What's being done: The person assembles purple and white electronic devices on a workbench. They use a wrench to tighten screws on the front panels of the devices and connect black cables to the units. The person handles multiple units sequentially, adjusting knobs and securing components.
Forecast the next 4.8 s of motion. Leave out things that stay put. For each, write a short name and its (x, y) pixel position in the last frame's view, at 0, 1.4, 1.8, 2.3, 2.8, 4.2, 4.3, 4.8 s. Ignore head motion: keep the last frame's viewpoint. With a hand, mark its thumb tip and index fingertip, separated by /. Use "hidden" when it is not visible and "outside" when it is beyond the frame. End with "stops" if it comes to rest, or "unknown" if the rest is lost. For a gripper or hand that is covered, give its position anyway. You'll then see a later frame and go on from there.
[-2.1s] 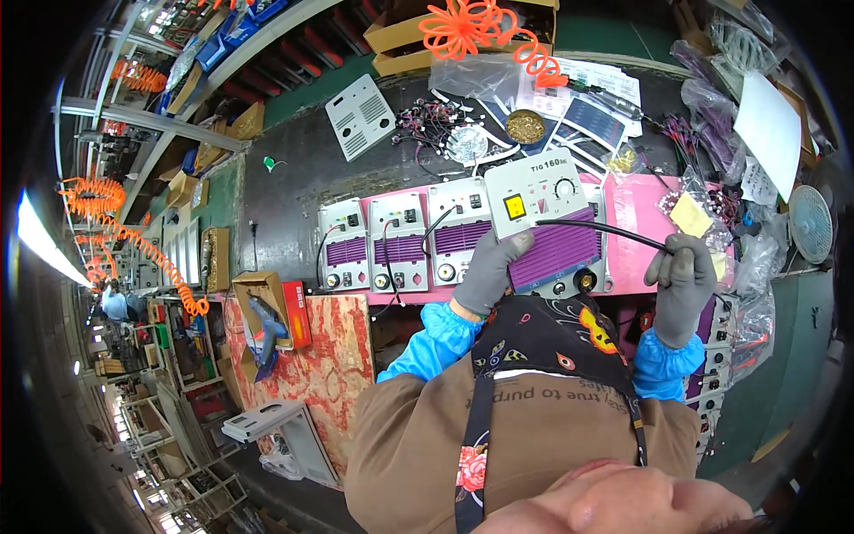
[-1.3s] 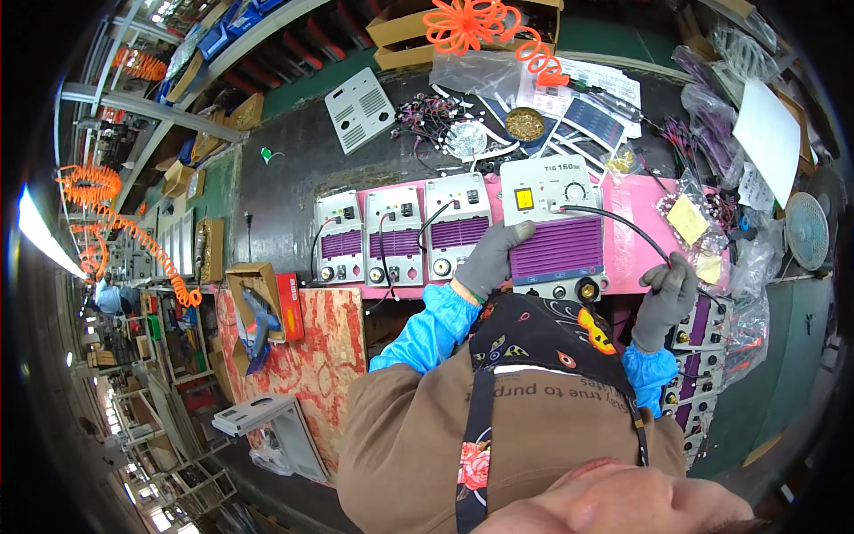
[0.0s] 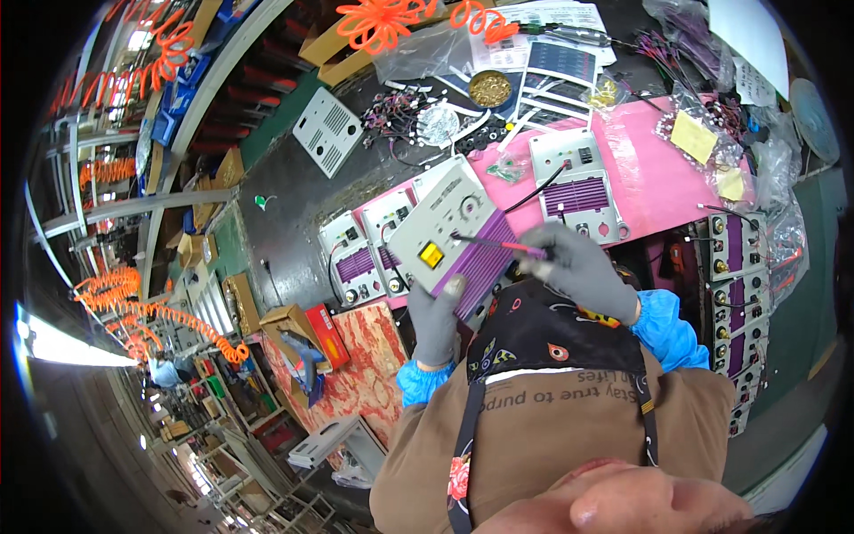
purple and white TIG 160 front panel: (460, 247) (530, 218) (535, 222) (486, 217) (461, 236) (491, 213) (495, 218) (498, 233)
left hand: (460, 276)/(443, 251) (533, 247)/(523, 219) (536, 252)/(524, 221) (460, 223)/(460, 200) (428, 252)/(441, 236) (474, 219)/(473, 195) (479, 227)/(476, 203) (485, 240)/(485, 207)
right hand: (532, 273)/(520, 247) (547, 212)/(532, 148) (547, 213)/(533, 151) (558, 147)/(558, 129) (607, 111)/(603, 102) (571, 146)/(555, 130) (550, 152)/(535, 132) (525, 181)/(518, 179)

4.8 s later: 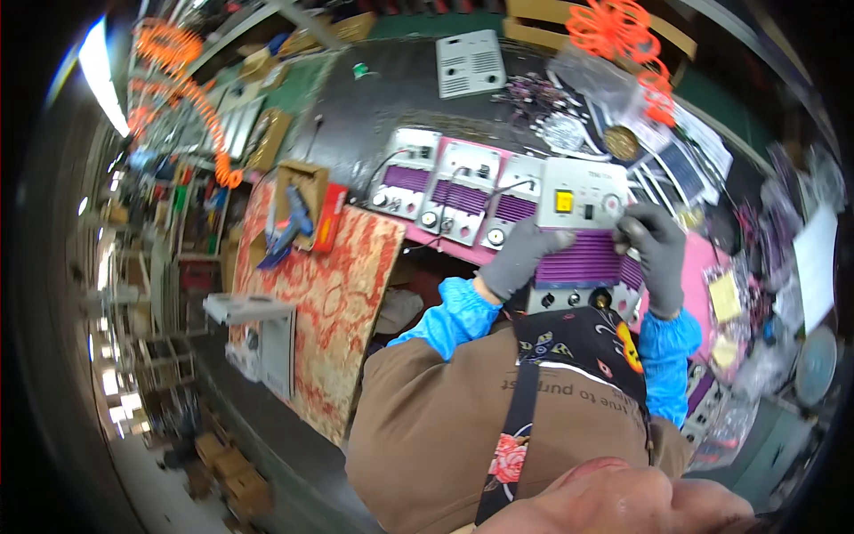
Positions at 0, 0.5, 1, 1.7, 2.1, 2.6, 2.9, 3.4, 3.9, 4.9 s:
purple and white TIG 160 front panel: (579, 240) (589, 245) (589, 247) (578, 231) (479, 206) (554, 226) (568, 231) (580, 247) (574, 253) (573, 236)
silver open-end wrench: hidden hidden hidden hidden hidden hidden (669, 303) (617, 231) (608, 234) (681, 248)
left hand: (571, 237)/(581, 216) (580, 246)/(584, 228) (590, 257)/(592, 237) (557, 223)/(564, 206) (439, 179)/(458, 175) (523, 192)/(533, 191) (548, 207)/(556, 201) (568, 222)/(576, 217) (566, 235)/(574, 227) (559, 218)/(566, 213)
right hand: (628, 223)/(623, 217) (621, 225)/(619, 207) (608, 222)/(606, 199) (636, 233)/(646, 210) (651, 319)/(660, 309) (641, 310)/(652, 297) (657, 328)/(664, 324) (625, 288)/(635, 253) (616, 285)/(626, 254) (668, 283)/(685, 267)

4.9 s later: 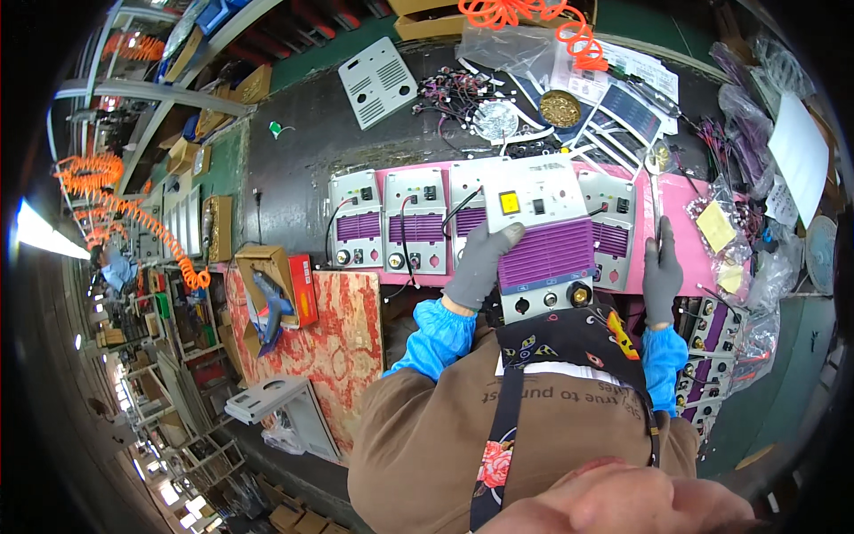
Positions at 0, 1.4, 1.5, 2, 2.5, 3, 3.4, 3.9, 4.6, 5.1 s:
purple and white TIG 160 front panel: (540, 240) (480, 233) (482, 236) (487, 242) (499, 244) (538, 245) (538, 249) (540, 250) (542, 247) (542, 242)
silver open-end wrench: (657, 198) (663, 230) stops
small clear bag of green parts: hidden (541, 183) (542, 184) (545, 189) (560, 197) stops
left hand: (519, 229)/(526, 215) (449, 228)/(462, 220) (451, 228)/(464, 220) (455, 239)/(464, 225) (471, 238)/(477, 219) (524, 239)/(523, 218) (529, 245)/(530, 226) (533, 247)/(533, 228) (536, 249)/(537, 223) (524, 231)/(530, 214)
right hand: (653, 241)/(666, 218) (567, 201)/(562, 197) (565, 205)/(562, 197) (560, 203)/(560, 199) (573, 194)/(572, 181) (572, 204)/(557, 185) (568, 208)/(564, 196) (566, 204)/(557, 179) (563, 204)/(553, 185) (580, 206)/(582, 170)

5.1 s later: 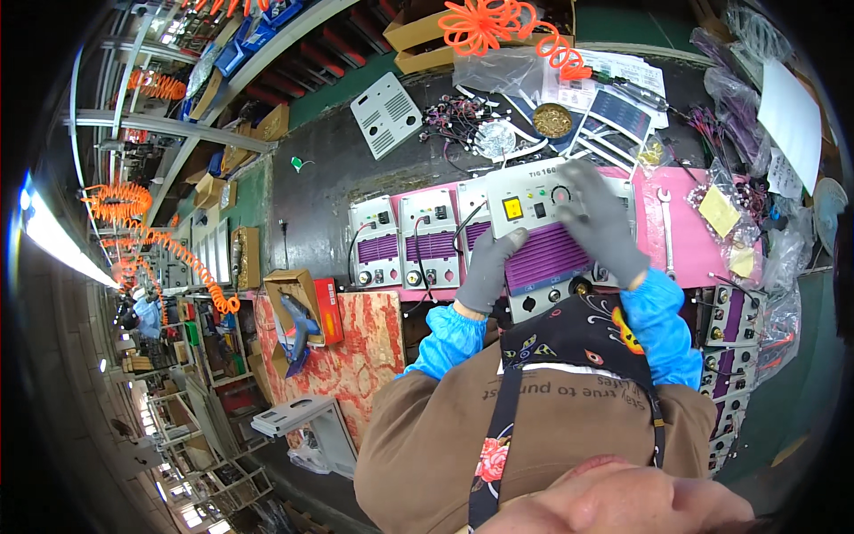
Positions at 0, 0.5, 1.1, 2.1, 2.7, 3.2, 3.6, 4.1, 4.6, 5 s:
purple and white TIG 160 front panel: (540, 243) (531, 245) (541, 244) (489, 242) (457, 264) (540, 255) (644, 223) (651, 250) (599, 247) (577, 215)
black cable with switch: hidden hidden hidden hidden hidden hidden (565, 235) (577, 240) (556, 230) (536, 222)
silver open-end wrench: (667, 232) (667, 232) (577, 214) (684, 229) (701, 217) stops
grey and purple panel with long black cable: (612, 232) (612, 232) (612, 232) (612, 232) (597, 234) (582, 229) stops
left hand: (521, 234)/(527, 219) (501, 237)/(514, 222) (511, 234)/(524, 221) (460, 237)/(470, 223) (426, 267)/(431, 249) (532, 246)/(532, 231) (667, 243)/(658, 232) (531, 204)/(526, 189) (530, 228)/(530, 216) (534, 225)/(531, 221)
right hand: (571, 204)/(566, 169) (666, 264)/(673, 251) (614, 250)/(605, 220) (688, 256)/(696, 237) (625, 242)/(628, 227) (610, 252)/(616, 219) (676, 273)/(678, 239) (687, 289)/(692, 260) (660, 290)/(661, 254) (638, 257)/(651, 222)

